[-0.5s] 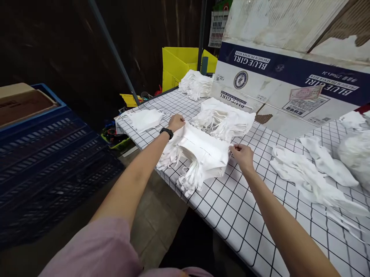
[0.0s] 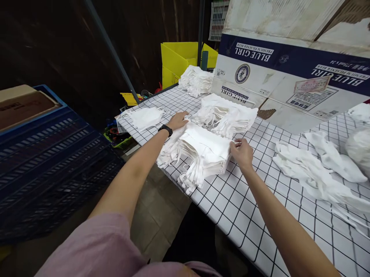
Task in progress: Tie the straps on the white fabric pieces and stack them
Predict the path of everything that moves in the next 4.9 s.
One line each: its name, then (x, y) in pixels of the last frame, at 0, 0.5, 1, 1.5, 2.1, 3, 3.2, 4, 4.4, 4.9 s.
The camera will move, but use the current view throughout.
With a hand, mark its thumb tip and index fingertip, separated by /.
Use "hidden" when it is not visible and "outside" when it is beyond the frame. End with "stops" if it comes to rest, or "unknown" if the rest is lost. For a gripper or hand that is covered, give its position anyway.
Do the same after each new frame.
white strapped fabric top: (206, 144) (203, 140) (200, 143) (197, 137) stops
white strapped fabric top: (312, 178) (312, 178) (312, 178) (312, 178) (312, 170) outside outside outside (362, 267) (307, 233)
left hand: (187, 121)/(188, 115) (189, 139)/(193, 132) (209, 154)/(213, 143) (223, 152)/(226, 145) (312, 193)/(316, 193) outside/(353, 182) outside (334, 223)/(293, 203) (321, 216)/(283, 196) (291, 195)/(278, 189)
right hand: (232, 143)/(234, 141) (218, 155)/(216, 147) (213, 152)/(215, 143) (253, 176)/(248, 169) (319, 191)/(311, 187) outside outside outside outside outside

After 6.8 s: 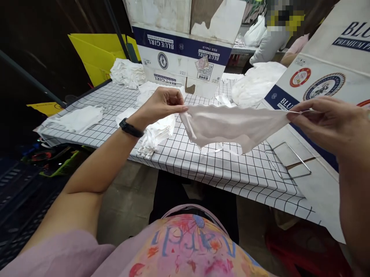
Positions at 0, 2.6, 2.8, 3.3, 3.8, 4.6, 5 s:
white strapped fabric top: (232, 127) (272, 138) (239, 137) (232, 111) (235, 124) (250, 118) (298, 50)
left hand: (191, 110)/(183, 109) (223, 162)/(223, 165) (211, 134)/(203, 134) (199, 87)/(187, 83) (191, 87)/(186, 87) (187, 82)/(172, 74) outside

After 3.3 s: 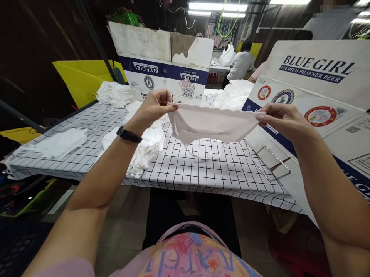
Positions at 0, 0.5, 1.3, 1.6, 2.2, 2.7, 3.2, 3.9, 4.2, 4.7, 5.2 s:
white strapped fabric top: (213, 125) (217, 137) (226, 131) (247, 83) (235, 168) (194, 154) (191, 153) (192, 153) (197, 155) (195, 153) (195, 153)
left hand: (181, 108)/(170, 105) (173, 109)/(169, 108) (169, 107)/(155, 101) (162, 48)/(137, 40) (147, 126)/(147, 114) (171, 144)/(174, 138) (212, 160)/(216, 156) (214, 171)/(222, 171) (185, 161)/(190, 158) (173, 159)/(172, 152) (204, 169)/(205, 158)

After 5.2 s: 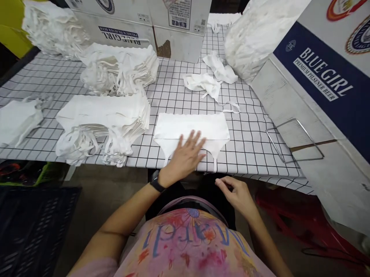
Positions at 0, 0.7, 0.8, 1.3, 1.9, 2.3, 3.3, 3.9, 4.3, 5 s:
left hand: (204, 154)/(205, 138) (237, 142)/(231, 123) (240, 142)/(233, 120) (242, 144)/(243, 126) (225, 186)/(230, 187) (217, 179)/(222, 178) (222, 178)/(225, 176) (222, 176)/(229, 175) (208, 156)/(214, 154) (207, 136)/(207, 138)
right hand: (217, 180)/(216, 185) (209, 182)/(206, 181) (211, 185)/(207, 183) (224, 205)/(216, 197) (232, 203)/(223, 204) (247, 223)/(236, 201) (263, 233)/(254, 230) (260, 248)/(248, 246) (240, 176)/(240, 169) (214, 142)/(213, 146)

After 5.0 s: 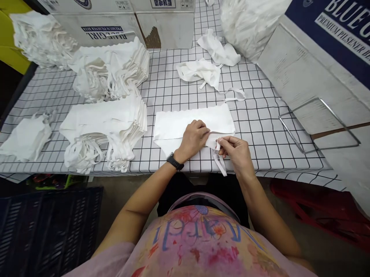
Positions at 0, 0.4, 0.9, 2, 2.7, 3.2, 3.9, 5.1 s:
right hand: (216, 138)/(216, 143) (212, 133)/(213, 140) (213, 132)/(213, 137) (212, 133)/(216, 138) (212, 133)/(217, 138) (212, 132)/(215, 137) (211, 131)/(216, 137) (209, 135)/(216, 140)

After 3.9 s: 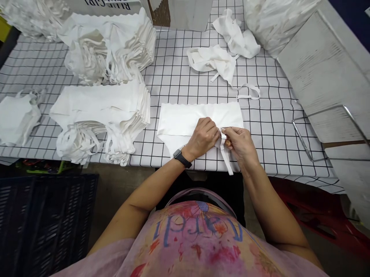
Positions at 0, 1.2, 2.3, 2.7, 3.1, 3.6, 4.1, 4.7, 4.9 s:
white strapped fabric top: (200, 122) (199, 122) (200, 122) (200, 123) (198, 134) (201, 129) (195, 140) (192, 146) (192, 147)
left hand: (219, 129)/(216, 136) (217, 130)/(217, 137) (217, 129)/(215, 135) (214, 134)/(217, 135) (169, 151)/(174, 147) (172, 173)/(172, 167) (174, 181)/(176, 180) (173, 180)/(175, 179) (175, 184)/(175, 180)
right hand: (221, 130)/(226, 137) (218, 134)/(225, 140) (220, 132)/(224, 140) (234, 163)/(236, 156) (213, 188)/(211, 183) (175, 172)/(174, 168) (180, 186)/(182, 186) (192, 194)/(188, 190) (189, 183)/(188, 177)

